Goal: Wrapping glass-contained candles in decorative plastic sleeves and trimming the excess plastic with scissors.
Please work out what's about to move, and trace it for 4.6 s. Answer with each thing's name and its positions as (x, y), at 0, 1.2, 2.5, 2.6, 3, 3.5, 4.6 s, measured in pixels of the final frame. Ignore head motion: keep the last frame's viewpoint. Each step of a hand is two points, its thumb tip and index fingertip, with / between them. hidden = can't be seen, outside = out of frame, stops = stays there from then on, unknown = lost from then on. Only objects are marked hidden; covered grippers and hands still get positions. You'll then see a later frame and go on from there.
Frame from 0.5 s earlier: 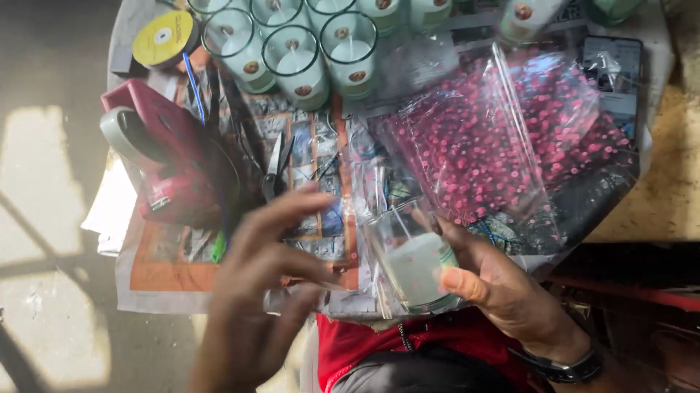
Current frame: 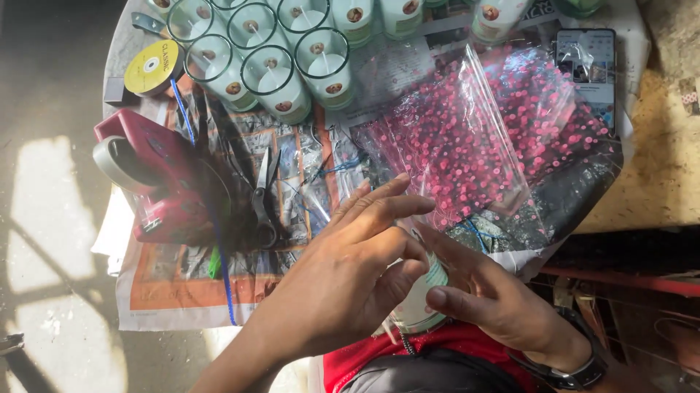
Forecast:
glass candle in a clear pink-dotted plastic sleeve: (420, 288) (407, 271) (452, 236) (446, 231) (458, 229) (465, 229) (462, 237)
left hand: (420, 269)/(417, 270) (452, 360)/(448, 269) (460, 345)/(406, 237) (463, 343)/(410, 237) (472, 344)/(424, 238) (487, 349)/(445, 254) (423, 265)/(407, 229)
right hand: (427, 294)/(407, 222) (426, 302)/(417, 213) (498, 229)/(444, 199) (497, 218)/(446, 204) (496, 236)/(454, 197) (507, 257)/(443, 211) (479, 256)/(452, 206)

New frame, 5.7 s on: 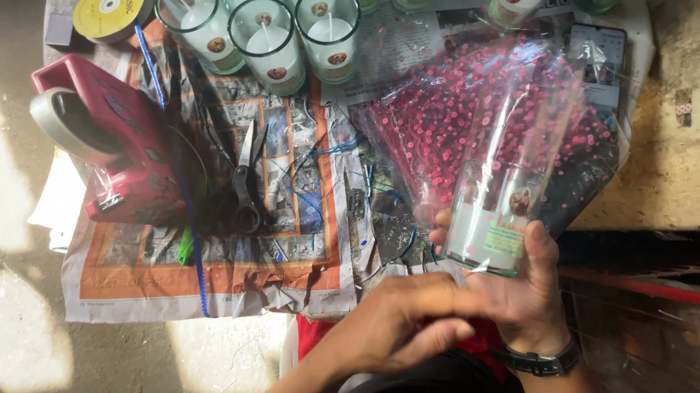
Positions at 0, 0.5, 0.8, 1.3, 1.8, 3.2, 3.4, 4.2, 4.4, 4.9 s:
glass candle in a clear pink-dotted plastic sleeve: (493, 221) (499, 223) (485, 235) (464, 234) (442, 216) (462, 217) (458, 211) (461, 216) (466, 214) (491, 233)
left hand: (468, 326)/(490, 292) (491, 366)/(489, 334) (454, 290)/(430, 250) (443, 249)/(419, 254) (434, 239)/(408, 249) (84, 224)/(108, 219) (100, 223)/(117, 221) (440, 278)/(402, 275) (441, 250)/(409, 247) (419, 246)/(380, 238)
right hand: (537, 226)/(453, 214) (545, 228)/(480, 206) (491, 265)/(477, 194) (507, 248)/(442, 212) (456, 259)/(439, 203) (465, 260)/(460, 187) (462, 255)/(459, 185) (455, 257)/(453, 198) (458, 260)/(454, 201) (532, 270)/(463, 215)

